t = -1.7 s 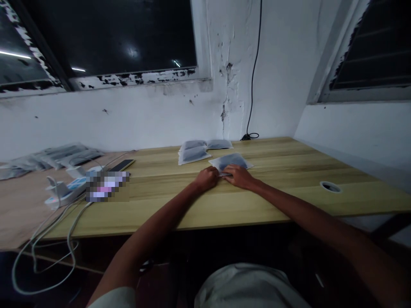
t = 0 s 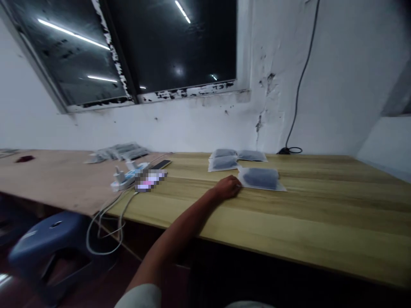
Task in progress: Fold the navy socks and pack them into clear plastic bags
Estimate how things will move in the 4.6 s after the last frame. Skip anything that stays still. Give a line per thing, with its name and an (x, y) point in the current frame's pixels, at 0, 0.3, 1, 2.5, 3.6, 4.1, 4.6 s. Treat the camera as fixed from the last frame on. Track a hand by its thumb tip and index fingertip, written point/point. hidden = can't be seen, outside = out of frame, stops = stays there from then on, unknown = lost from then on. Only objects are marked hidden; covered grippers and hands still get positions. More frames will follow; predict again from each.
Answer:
translucent plastic bag: (261, 179) (261, 179) (261, 179) (254, 174) (250, 170) (248, 169) (257, 170)
navy socks: (261, 178) (261, 178) (261, 178) (255, 173) (254, 177) (271, 180) (264, 186)
left hand: (238, 188)/(240, 188) (237, 188)/(240, 188) (233, 183)/(235, 183) (242, 183)/(240, 181) (246, 180)/(247, 180) (240, 174)/(240, 176) (246, 184)/(242, 180)

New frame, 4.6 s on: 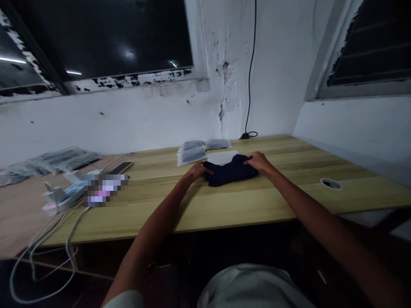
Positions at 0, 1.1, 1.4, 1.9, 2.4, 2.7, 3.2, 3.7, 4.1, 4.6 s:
navy socks: (231, 171) (225, 170) (224, 170) (229, 193) (230, 183) (232, 191) (233, 176) (219, 178) (229, 173) (246, 181)
left hand: (216, 173)/(212, 169) (194, 180)/(198, 175) (190, 176)/(194, 175) (200, 169)/(203, 167) (199, 160)/(197, 158) (196, 188)/(202, 180) (202, 177)/(201, 174) (204, 166)/(205, 160) (219, 163)/(222, 164) (220, 168)/(220, 165)

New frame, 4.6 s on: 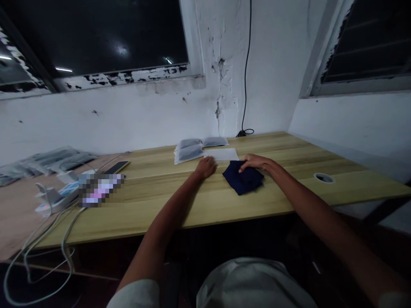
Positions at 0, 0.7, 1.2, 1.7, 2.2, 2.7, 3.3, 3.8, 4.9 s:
translucent plastic bag: (221, 155) (227, 157) (232, 159) (222, 163) (207, 162) (208, 161) (230, 157) (240, 150) (238, 138)
navy socks: (243, 177) (217, 174) (229, 168) (222, 165) (209, 162) (208, 161) (230, 157) (240, 150) (238, 138)
translucent plastic bag: (189, 153) (189, 153) (189, 153) (189, 153) (189, 153) (189, 153) (189, 153) (187, 153) (204, 153)
navy socks: (189, 152) (189, 152) (189, 152) (189, 152) (189, 152) (189, 152) (189, 152) (188, 152) (206, 154)
right hand: (240, 172)/(241, 169) (224, 181)/(215, 172) (233, 167)/(232, 164) (230, 170)/(221, 158) (228, 167)/(225, 169) (229, 165)/(230, 169) (248, 161)/(245, 158) (233, 159)/(239, 159) (224, 164)/(219, 158)

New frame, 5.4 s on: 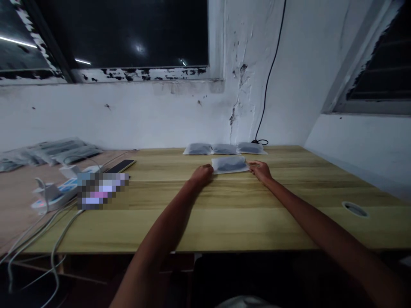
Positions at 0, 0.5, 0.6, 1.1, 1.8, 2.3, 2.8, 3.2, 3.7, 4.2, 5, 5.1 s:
translucent plastic bag: (230, 164) (235, 164) (238, 163) (246, 168) (235, 171) (251, 174) (240, 178) (216, 166) (229, 171) stops
navy socks: (230, 163) (232, 162) (235, 162) (240, 164) (229, 169) (230, 175) (240, 177) (248, 174) (249, 177) (238, 177) stops
left hand: (213, 174)/(213, 175) (216, 175)/(219, 172) (218, 175)/(221, 173) (224, 179)/(229, 174) (215, 175)/(211, 173) (222, 169)/(221, 171) (223, 175)/(222, 175) (193, 172)/(193, 171) (236, 184)/(235, 174) (229, 189)/(228, 177) (205, 172)/(205, 170) (208, 169)/(207, 168)
right hand: (250, 167)/(246, 163) (240, 173)/(234, 167) (234, 176)/(228, 170) (232, 176)/(231, 176) (237, 175)/(242, 173) (233, 176)/(225, 172) (236, 174)/(234, 172) (244, 161)/(243, 162) (254, 165)/(254, 158) (245, 173)/(239, 164) (265, 172)/(263, 172) (265, 169)/(264, 168)

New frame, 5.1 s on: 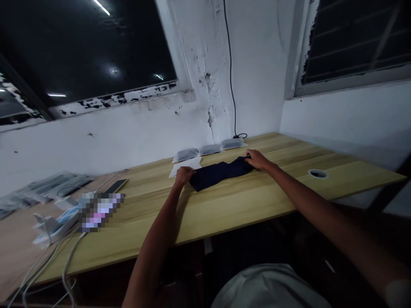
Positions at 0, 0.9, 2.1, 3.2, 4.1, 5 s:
navy socks: (221, 173) (226, 180) (222, 176) (219, 175) (218, 175) (218, 167)
right hand: (246, 160)/(245, 159) (246, 171)/(240, 172) (253, 168)/(242, 167) (247, 174)/(242, 173) (244, 164)/(243, 165) (239, 164)/(243, 162)

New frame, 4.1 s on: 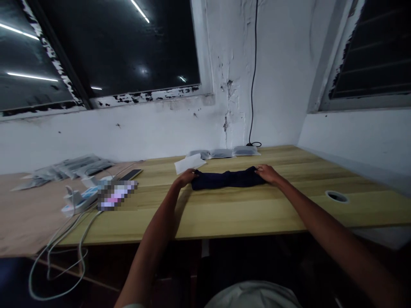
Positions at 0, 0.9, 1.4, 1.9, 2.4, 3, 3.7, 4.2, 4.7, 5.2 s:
translucent plastic bag: (190, 163) (190, 163) (190, 163) (190, 163) (190, 163) (190, 163) (199, 167) (235, 172) (236, 170) (225, 174)
navy socks: (227, 179) (227, 171) (227, 170) (218, 170) (232, 174) (236, 191) (250, 157) (221, 186) (234, 182) (222, 179)
left hand: (200, 176)/(200, 176) (200, 172)/(196, 173) (202, 175)/(196, 169) (201, 173)/(197, 165) (236, 194)/(238, 184) (198, 173)/(194, 167) (196, 175)/(199, 173) (221, 180)/(224, 172) (229, 184)/(239, 175) (207, 176)/(211, 175)
right hand: (254, 171)/(253, 173) (249, 171)/(254, 170) (250, 158)/(253, 157) (228, 181)/(227, 172) (242, 167)/(239, 170) (239, 191)/(234, 176) (252, 159)/(255, 157) (233, 191)/(219, 189) (237, 179)/(235, 180) (233, 184)/(224, 174)

